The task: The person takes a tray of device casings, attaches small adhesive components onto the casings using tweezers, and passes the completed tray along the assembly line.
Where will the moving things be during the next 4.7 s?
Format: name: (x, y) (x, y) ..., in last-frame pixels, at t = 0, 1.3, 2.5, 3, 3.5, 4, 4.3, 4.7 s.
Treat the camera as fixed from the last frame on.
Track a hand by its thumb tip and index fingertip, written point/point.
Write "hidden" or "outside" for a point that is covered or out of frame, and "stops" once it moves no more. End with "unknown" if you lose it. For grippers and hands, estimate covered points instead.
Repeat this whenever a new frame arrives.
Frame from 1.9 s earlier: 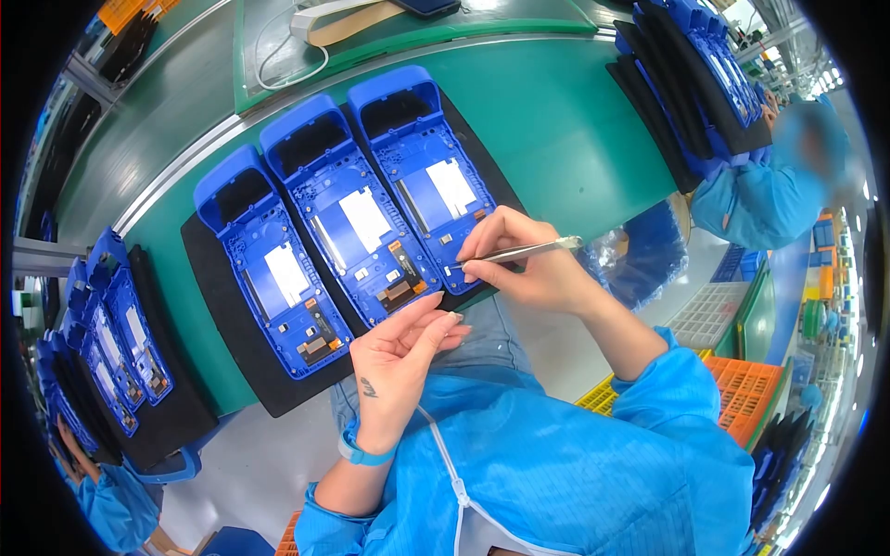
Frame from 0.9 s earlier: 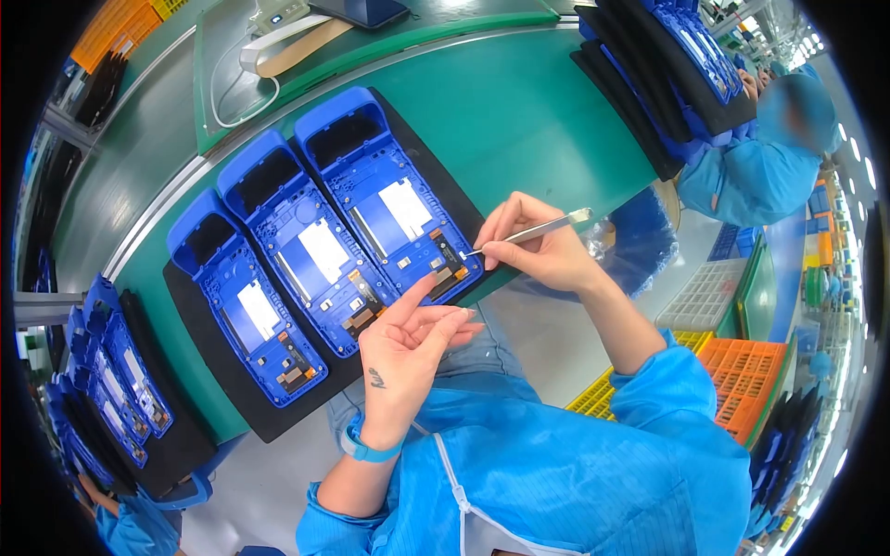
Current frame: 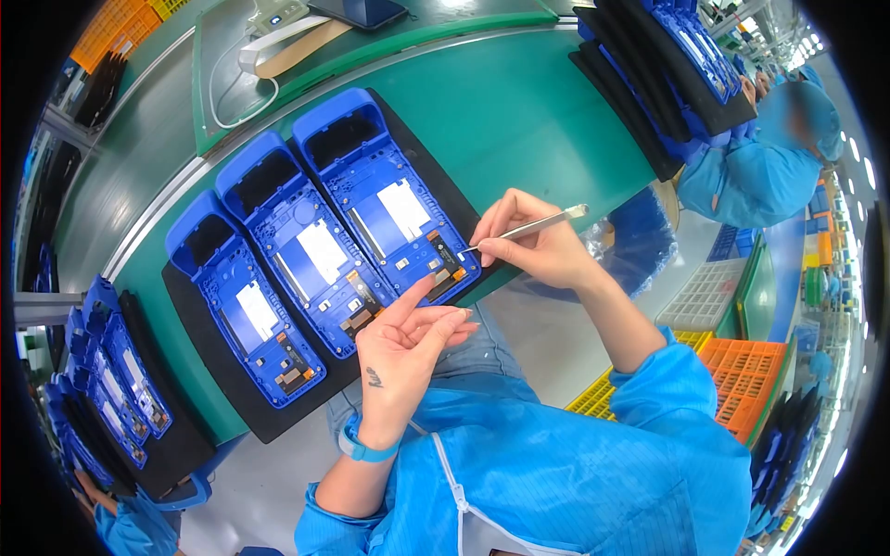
metal tweezers: (528, 228) (528, 225) (522, 216) (433, 295) (146, 366) (145, 375) (279, 243) (507, 128)
black foam tray: (161, 413) (161, 413) (161, 413) (161, 413) (152, 413) (165, 423) (222, 371) (316, 268)
blue device casing: (114, 417) (114, 417) (114, 417) (114, 417) (108, 424) (116, 438) (134, 401) (237, 269)
blue device casing: (121, 393) (121, 393) (121, 393) (121, 393) (111, 383) (119, 403) (156, 330) (288, 199)
blue device casing: (133, 366) (133, 366) (133, 366) (133, 366) (135, 356) (139, 374) (234, 271) (386, 165)
right hand: (485, 248)/(502, 238) (487, 246)/(502, 236) (488, 245)/(499, 231) (394, 334)/(407, 319) (145, 390)/(157, 367) (161, 416)/(142, 379) (294, 329)/(248, 243) (482, 142)/(487, 114)

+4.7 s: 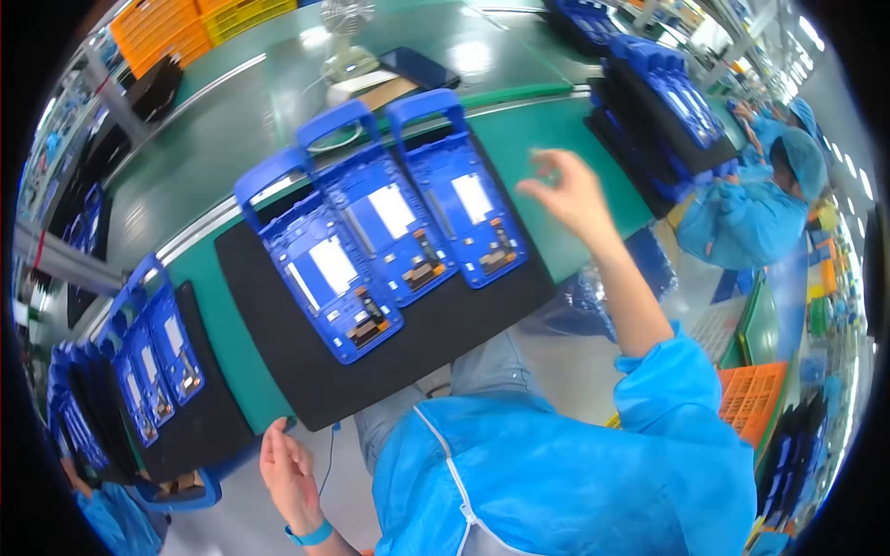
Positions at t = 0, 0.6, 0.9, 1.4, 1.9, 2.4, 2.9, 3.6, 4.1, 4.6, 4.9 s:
metal tweezers: (545, 174) (384, 329) (386, 333) (382, 324) (441, 288) (444, 287) (441, 287) (450, 264) (453, 266) (454, 258) (489, 247)
small adhesive pad strip: hidden (342, 380) (346, 373) (349, 376) (388, 357) (396, 350) (404, 344) (413, 330) (413, 328) (414, 325) (432, 309)
left hand: (275, 431)/(285, 423) (333, 383)/(342, 357) (341, 378)/(346, 351) (343, 382)/(346, 356) (378, 361)/(377, 340) unknown
right hand: (529, 183)/(531, 164) (351, 340)/(355, 331) (351, 345)/(353, 335) (352, 343)/(357, 331) (406, 304)/(413, 293) (404, 305)/(412, 294) (403, 304)/(410, 290) (414, 283)/(423, 271) (412, 280)/(421, 269) (418, 279)/(428, 268) (455, 274)/(466, 260)

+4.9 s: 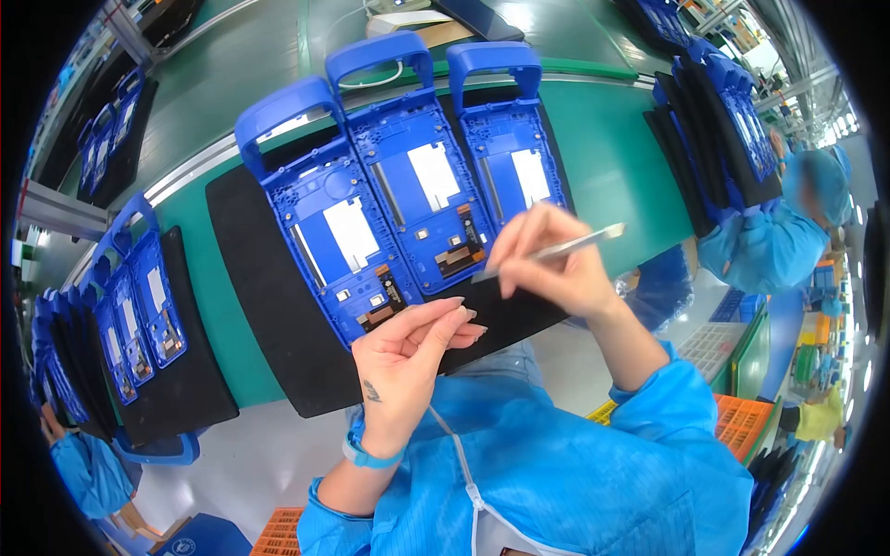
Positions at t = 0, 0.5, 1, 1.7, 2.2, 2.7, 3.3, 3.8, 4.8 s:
metal tweezers: (551, 253) (557, 243) (557, 229) (588, 256) (587, 256) (612, 272) (631, 244) (627, 241) hidden
small adhesive pad strip: (464, 310) (496, 292) (498, 291) (525, 297) (527, 296) (547, 297) (569, 285) (568, 283) hidden
left hand: (458, 321)/(450, 284) (490, 295)/(469, 253) (490, 294)/(470, 255) (520, 301)/(513, 273) (521, 298)/(512, 272) (542, 299)/(537, 280) (563, 285)/(545, 248) (563, 284)/(545, 248) (157, 304)/(174, 275)
right hand: (503, 276)/(520, 263) (506, 245)/(521, 240) (508, 242)/(523, 231) (542, 268)/(560, 259) (545, 261)/(560, 251) (572, 290)/(585, 278) (595, 244)/(607, 239) (592, 241)/(605, 235) (221, 66)/(222, 101)

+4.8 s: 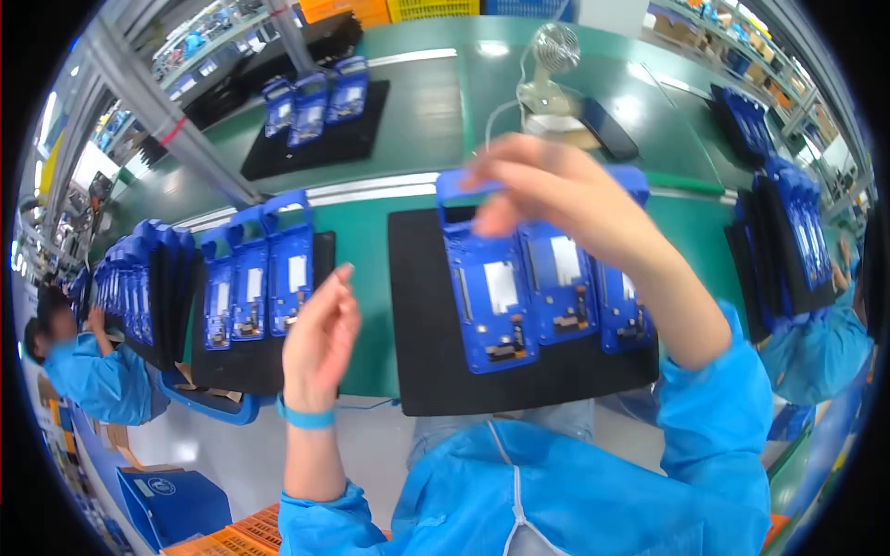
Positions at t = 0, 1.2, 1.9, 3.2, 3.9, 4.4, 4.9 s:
black foam tray: (521, 309) (521, 309) (521, 309) (521, 309) (544, 307) (559, 306) (557, 311)
blue device casing: (488, 285) (488, 285) (488, 285) (488, 285) (522, 302) (548, 315) (547, 310)
blue device casing: (558, 271) (558, 271) (558, 271) (558, 271) (571, 266) (580, 262) (587, 261)
blue device casing: (623, 292) hidden hidden hidden hidden (651, 260) (656, 262)
black foam tray: (320, 132) (351, 141) (377, 145) hidden (373, 138) stops
blue device casing: (278, 108) (298, 111) (318, 108) hidden hidden (317, 123) (317, 123)
blue device casing: (309, 111) (349, 119) (360, 121) hidden hidden (362, 118) (362, 118)
blue device casing: (348, 92) (391, 97) (408, 100) hidden hidden (410, 100) (410, 100)
left hand: (334, 284)/(351, 269) (278, 146)/(284, 151) (294, 146)/(294, 151) unknown
right hand: (502, 167)/(476, 177) (427, 104)/(446, 117) (424, 131)/(435, 126) unknown

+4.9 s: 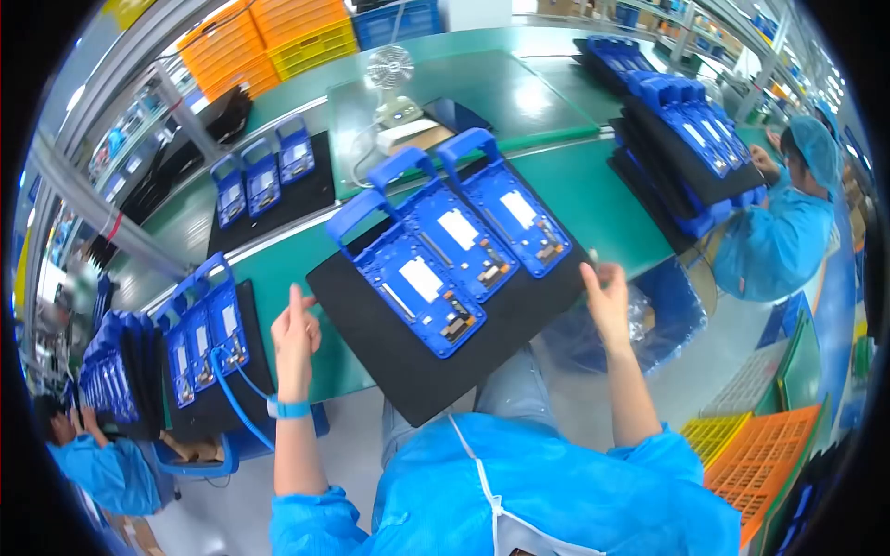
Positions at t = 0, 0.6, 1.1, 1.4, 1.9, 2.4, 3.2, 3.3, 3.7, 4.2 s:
metal tweezers: (595, 264) (612, 243) (532, 149) (422, 188) (559, 296) (505, 389) (615, 298) (595, 295) (623, 235) (587, 229)
black foam tray: (448, 285) (524, 296) (525, 258) (478, 278) (455, 274) (459, 280) (459, 280) (455, 284) (448, 284) (429, 289)
blue device casing: (414, 281) (493, 339) (558, 305) (518, 286) (514, 281) (519, 274) (519, 274) (519, 273) (518, 249) (492, 242)
blue device casing: (452, 232) (476, 275) (485, 300) (468, 322) (463, 323) (460, 302) (467, 299) (467, 300) (473, 297) (458, 300)
blue device casing: (510, 208) (487, 214) (436, 243) (399, 315) (392, 316) (393, 316) (407, 318) (408, 318) (415, 343) (418, 357)
left hand: (304, 290)/(318, 313) (446, 407)/(416, 425) (619, 394)/(597, 426) (614, 332)/(621, 363) (564, 369)/(564, 378) (381, 401)/(385, 411) (335, 348)/(343, 370) (349, 336)/(347, 365) (374, 376)/(367, 415) (390, 408)/(384, 409)
right hand: (587, 269)/(596, 267) (599, 258)/(603, 230) (533, 182)/(521, 149) (434, 209)/(410, 189) (542, 318)/(542, 278) (517, 390)/(493, 363) (588, 308)/(606, 287) (585, 300)/(596, 289) (599, 246)/(599, 229) (570, 233)/(573, 224)

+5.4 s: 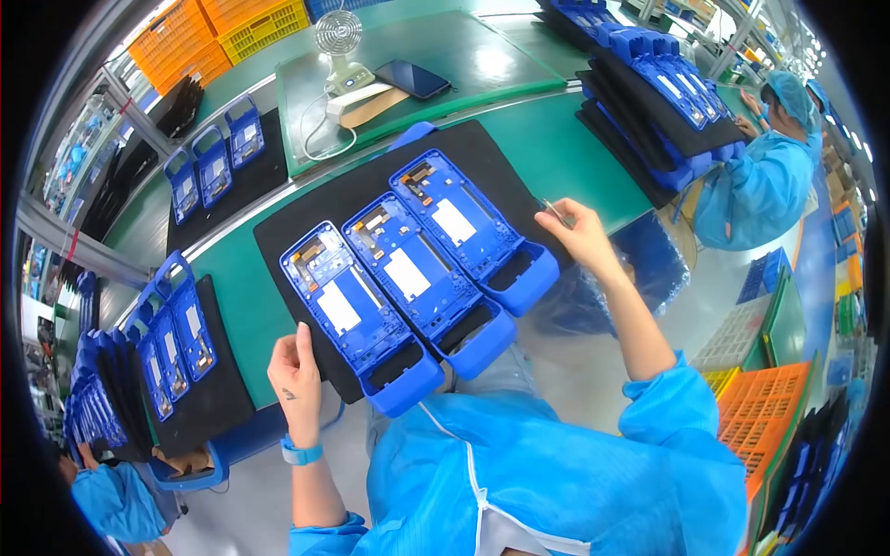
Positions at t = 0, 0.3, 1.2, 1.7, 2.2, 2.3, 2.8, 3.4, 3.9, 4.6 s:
metal tweezers: (558, 214) (551, 194) (265, 150) (255, 149) (263, 141) (272, 118) (276, 67) (461, 36) (529, 97) (457, 110)
black foam tray: (403, 250) (410, 248) (417, 266) stops
blue device casing: (470, 227) (478, 218) (393, 185) stops
blue device casing: (421, 281) (437, 265) (444, 277) stops
blue device casing: (355, 313) (366, 300) (380, 311) stops
black foam tray: (227, 178) (227, 178) (208, 190) (220, 190) (218, 189) (218, 184) (201, 159) (290, 193) (381, 256) (381, 256)
blue device casing: (182, 185) (182, 185) (167, 190) (179, 188) (179, 190) (176, 184) (160, 156) (200, 176) (296, 226) (319, 290)
blue device casing: (213, 168) (213, 168) (201, 171) (216, 170) (213, 174) (212, 171) (201, 150) (290, 158) (380, 201) (380, 201)
blue device casing: (245, 133) (245, 133) (232, 135) (244, 132) (243, 138) (239, 132) (226, 113) (324, 89) (409, 138) (462, 175)
left hand: (304, 330)/(311, 351) (319, 312)/(325, 321) (157, 229)/(164, 226) (168, 222)/(166, 243) (165, 226)/(163, 238) (160, 213)/(163, 226) (126, 186)/(136, 197) (154, 254)/(174, 287) (229, 299)/(250, 324) (254, 220)/(251, 238)
right hand: (540, 214)/(550, 215) (538, 196)/(540, 191) (264, 169)/(270, 175) (254, 160)/(256, 168) (262, 156)/(272, 148) (262, 139)/(270, 131) (268, 88)/(267, 85) (434, 73)/(440, 65) (497, 107)/(494, 106) (456, 120)/(462, 117)

